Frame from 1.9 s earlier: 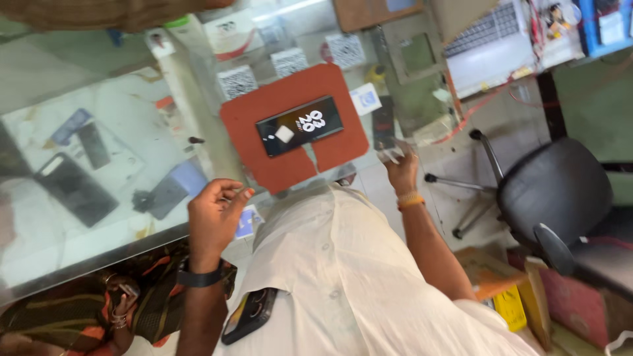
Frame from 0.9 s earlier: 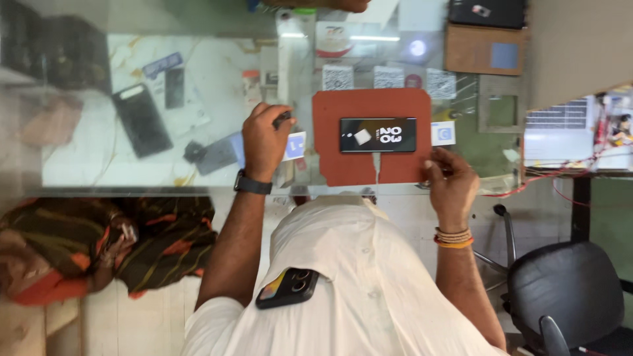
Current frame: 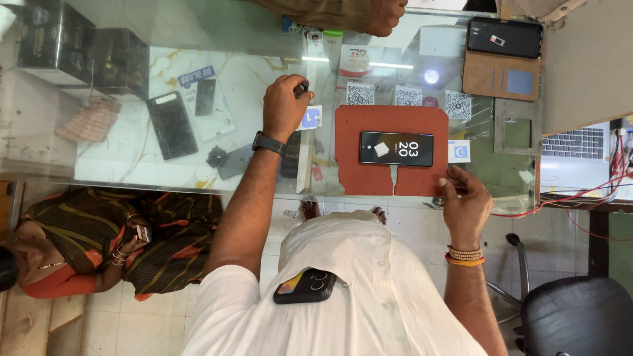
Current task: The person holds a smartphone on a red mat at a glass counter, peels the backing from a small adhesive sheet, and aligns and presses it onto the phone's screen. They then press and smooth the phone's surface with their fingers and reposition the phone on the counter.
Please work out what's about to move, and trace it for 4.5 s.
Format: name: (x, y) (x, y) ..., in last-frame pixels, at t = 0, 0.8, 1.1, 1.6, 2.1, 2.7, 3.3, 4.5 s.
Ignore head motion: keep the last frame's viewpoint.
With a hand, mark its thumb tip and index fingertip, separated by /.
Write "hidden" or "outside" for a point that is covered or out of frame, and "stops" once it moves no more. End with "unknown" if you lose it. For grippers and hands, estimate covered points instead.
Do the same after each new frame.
red mat: (391, 150) (408, 146) (401, 146) (341, 150) (319, 152) (337, 146) (332, 152) (332, 152)
black smartphone: (396, 149) (416, 145) (407, 144) (347, 150) (324, 154) (339, 151) (335, 154) (335, 154)
grey perforated phone holder pad: (515, 127) (515, 127) (515, 127) (515, 127) (515, 127) (515, 127) (515, 127) (523, 163)
blue and white numbered wipe sachet: (310, 118) (354, 196) (348, 198) (295, 206) (266, 210) (296, 200) (323, 200) (367, 213)
small white square packet with blue logo: (459, 151) (459, 151) (459, 151) (459, 151) (459, 151) (490, 181) hidden hidden
left hand: (314, 90)/(309, 80) (367, 170)/(360, 174) (356, 168)/(348, 175) (299, 177)/(294, 181) (272, 179)/(268, 182) (305, 163)/(298, 165) (330, 166)/(329, 168) (381, 180)/(379, 181)
right hand: (442, 179)/(453, 169) (470, 164)/(475, 155) (461, 162)/(465, 154) (404, 164)/(405, 154) (438, 154)/(441, 144) (470, 202)/(487, 182) (463, 196)/(464, 179) (525, 156)/(538, 153)

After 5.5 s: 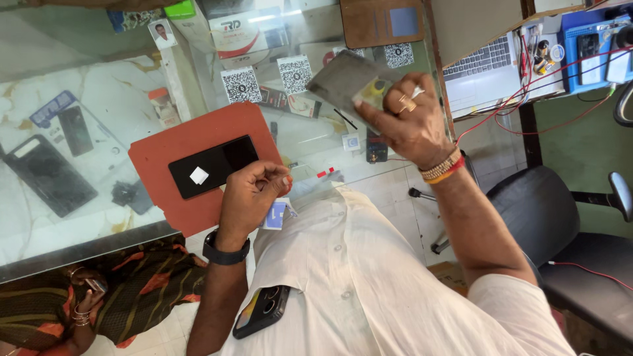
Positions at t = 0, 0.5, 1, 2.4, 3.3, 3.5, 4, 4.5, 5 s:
grey perforated phone holder pad: (356, 87) (504, 253) (348, 119) (355, 135) (355, 135) (355, 135) (356, 126) (346, 125) (346, 125)
blue and white numbered wipe sachet: (277, 214) (254, 203) (247, 220) (304, 199) (293, 200) (299, 205) (320, 193) (319, 177) (298, 169)
clear plastic wrapper: (431, 143) (431, 143) hidden (420, 164) hidden hidden hidden hidden hidden
left hand: (288, 178)/(287, 172) (266, 165)/(267, 161) (258, 181)/(259, 173) (321, 174)/(308, 145) (313, 172)/(305, 150) (316, 175)/(311, 156) (325, 157)/(311, 142) (308, 144)/(304, 146) (284, 174)/(291, 157)
right hand: (375, 120)/(361, 102) (509, 217)/(480, 197) (396, 155)/(382, 155) (446, 159)/(438, 158) (431, 183)/(435, 178) (409, 151)/(418, 140) (396, 144)/(403, 124) (339, 184)/(331, 163) (326, 161)/(322, 158)

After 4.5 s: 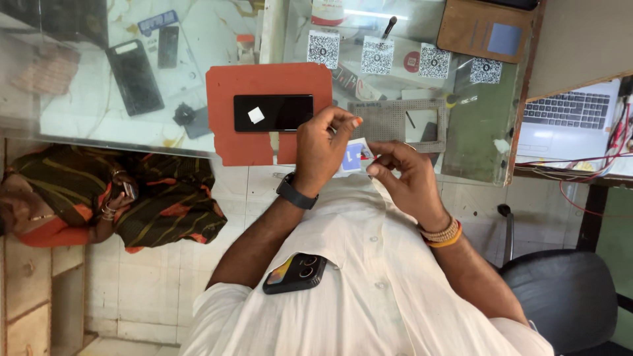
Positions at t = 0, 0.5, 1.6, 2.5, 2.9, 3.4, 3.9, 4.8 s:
blue and white numbered wipe sachet: (354, 156) (338, 141) (364, 132) (360, 144) (354, 153) (352, 153) (349, 132) (360, 155)
left hand: (356, 120)/(352, 122) (323, 140)/(336, 128) (365, 128)/(354, 132) (357, 136)/(358, 134) (351, 150)/(354, 144) (353, 143)/(354, 141) (350, 117)/(353, 118) (362, 145)/(366, 144)
right hand: (370, 169)/(371, 147) (367, 141)/(364, 138) (386, 144)/(385, 137) (382, 135)/(384, 127) (360, 148)/(359, 141) (367, 153)/(367, 152) (421, 194)/(424, 193) (378, 159)/(382, 153)

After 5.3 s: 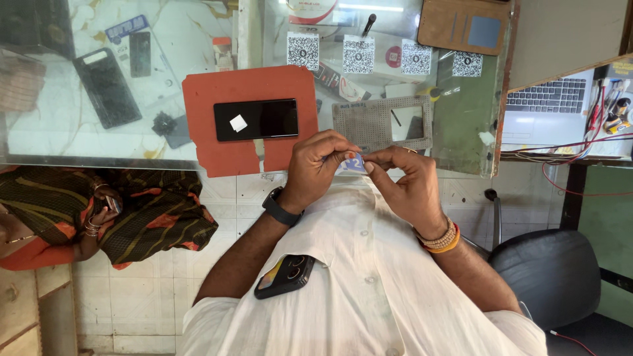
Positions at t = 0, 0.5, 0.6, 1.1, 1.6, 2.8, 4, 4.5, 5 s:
blue and white numbered wipe sachet: (351, 162) (356, 140) (355, 135) (369, 125) (364, 129) (366, 139) hidden hidden hidden
small white folded wipe: hidden hidden hidden hidden hidden (394, 148) (436, 139) (355, 149) hidden
left hand: (354, 153)/(356, 150) (351, 143)/(344, 134) (360, 147)/(355, 137) (359, 139)/(357, 140) (361, 134)/(357, 136) (357, 147)/(353, 149) (336, 178)/(328, 172) (313, 179)/(300, 174) (303, 166)/(297, 165)
right hand: (368, 166)/(368, 158) (377, 150)/(379, 150) (376, 146)/(379, 146) (369, 141)/(378, 143) (382, 133)/(385, 130) (405, 149)/(406, 145) (443, 138)/(444, 130) (361, 146)/(361, 141) (325, 150)/(329, 146)

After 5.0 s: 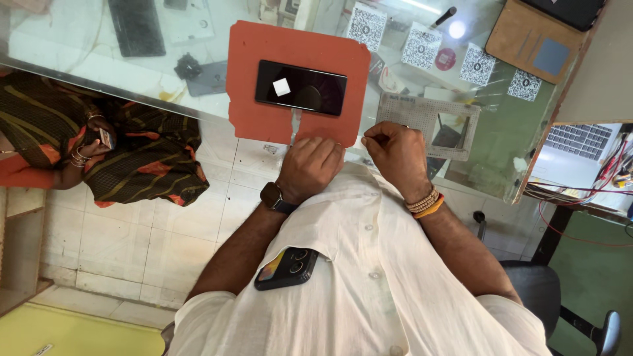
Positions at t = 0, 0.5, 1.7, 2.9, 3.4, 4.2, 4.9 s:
black smartphone: (301, 88) (302, 87) (399, 125) (434, 130) stops
left hand: (341, 150)/(336, 147) (273, 115)/(250, 67) (383, 146)/(411, 99) (423, 151)/(454, 106) (424, 150)/(458, 105) (424, 152)/(456, 104) (420, 150)/(448, 103)
right hand: (365, 139)/(369, 136) (336, 129)/(344, 84) (432, 153)/(469, 87) (473, 167)/(518, 124) (468, 163)/(515, 125) (462, 164)/(505, 132) (465, 163)/(504, 137)

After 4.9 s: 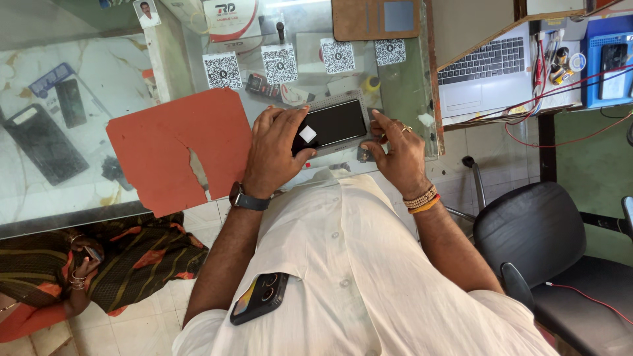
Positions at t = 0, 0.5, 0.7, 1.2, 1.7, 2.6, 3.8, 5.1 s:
black smartphone: (327, 126) (327, 126) (325, 126) (326, 120) (322, 121) (301, 124) stops
grey perforated phone holder pad: (333, 128) (331, 127) (327, 126) (328, 120) (326, 120) (299, 124) stops
left hand: (313, 155)/(305, 106) (314, 157)/(304, 104) (302, 167)/(289, 108) (295, 150)/(286, 96) (291, 151)/(280, 97) (189, 207)/(172, 178) outside (160, 170)/(159, 127)
right hand: (361, 146)/(374, 110) (363, 145)/(373, 116) (363, 145)/(373, 120) (363, 136)/(371, 107) (353, 135)/(362, 107) (259, 176)/(282, 131) (227, 170)/(251, 118) (252, 184)/(273, 137)

